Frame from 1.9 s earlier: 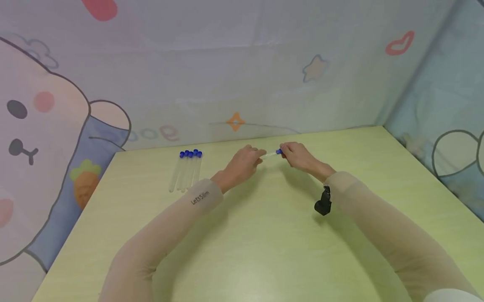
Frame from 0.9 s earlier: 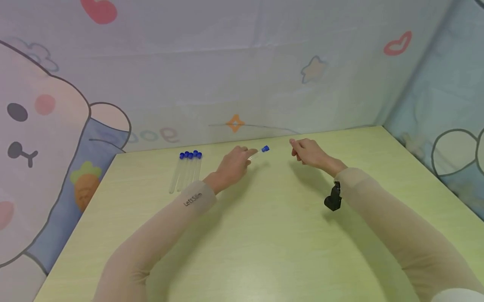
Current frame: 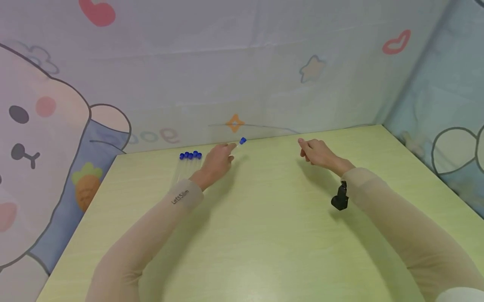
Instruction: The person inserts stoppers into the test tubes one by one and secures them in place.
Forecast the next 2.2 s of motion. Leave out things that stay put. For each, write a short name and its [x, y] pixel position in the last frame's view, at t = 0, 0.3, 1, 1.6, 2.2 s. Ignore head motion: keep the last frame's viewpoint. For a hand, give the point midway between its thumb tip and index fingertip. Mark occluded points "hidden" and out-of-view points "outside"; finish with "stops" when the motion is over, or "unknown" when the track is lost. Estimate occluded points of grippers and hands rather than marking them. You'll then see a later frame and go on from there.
clear glass test tube: [225, 154] [218, 155] [206, 164] [204, 171] [203, 172]
blue stopper: [243, 140] [234, 141] [215, 148] [208, 153] [207, 154]
left hand: [234, 152] [228, 151] [210, 161] [207, 164] [207, 166]

